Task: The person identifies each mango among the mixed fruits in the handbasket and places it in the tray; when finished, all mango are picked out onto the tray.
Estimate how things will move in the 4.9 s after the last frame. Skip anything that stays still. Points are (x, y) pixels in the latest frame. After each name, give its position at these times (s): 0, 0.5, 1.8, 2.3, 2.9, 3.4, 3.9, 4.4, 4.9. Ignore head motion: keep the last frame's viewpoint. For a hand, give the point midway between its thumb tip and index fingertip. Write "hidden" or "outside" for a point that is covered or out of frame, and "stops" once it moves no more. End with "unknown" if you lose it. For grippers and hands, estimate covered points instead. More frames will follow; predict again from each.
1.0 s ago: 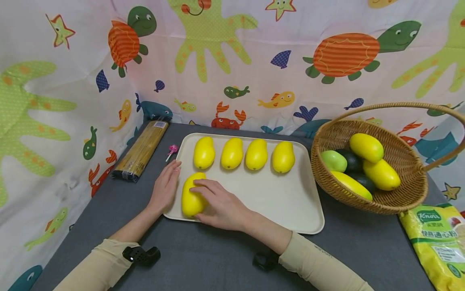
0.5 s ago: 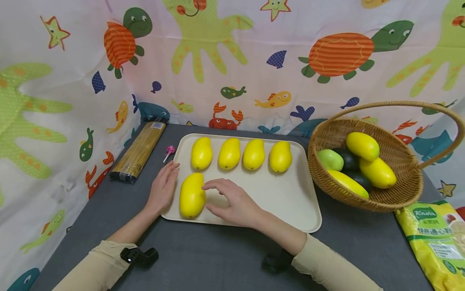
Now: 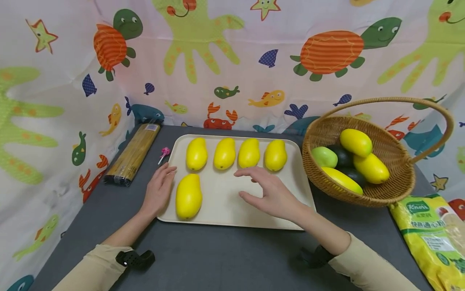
yellow mango: (356, 142) (356, 142) (355, 140) (350, 141) (279, 175) (242, 194) (225, 198) (220, 199) (219, 199)
right hand: (239, 185) (298, 161) (359, 137) (359, 134) (289, 161) (251, 177) (233, 178) (228, 180) (226, 181)

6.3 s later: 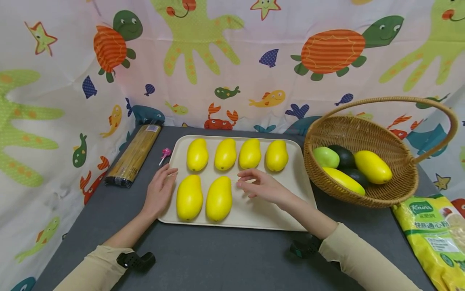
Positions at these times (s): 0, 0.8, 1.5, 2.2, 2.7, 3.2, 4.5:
yellow mango: (373, 167) (373, 167) (373, 167) (371, 158) (370, 151) (346, 149) (265, 190)
right hand: (240, 179) (317, 161) (363, 155) unknown

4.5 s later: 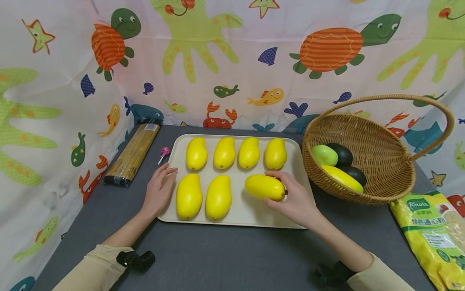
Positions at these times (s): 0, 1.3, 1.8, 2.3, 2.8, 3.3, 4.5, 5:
yellow mango: (264, 188) (248, 199) stops
yellow mango: (342, 179) (342, 179) (342, 179) (342, 179) (342, 179) (342, 179) (343, 177) (342, 160)
right hand: (267, 186) (247, 208) (246, 209) (245, 209) (248, 207) (294, 175) (337, 178) (340, 157)

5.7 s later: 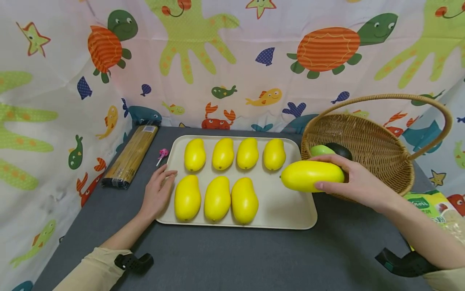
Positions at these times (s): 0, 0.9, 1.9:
yellow mango: (312, 176) (283, 201) (276, 200)
right hand: (315, 170) (280, 191) (268, 184)

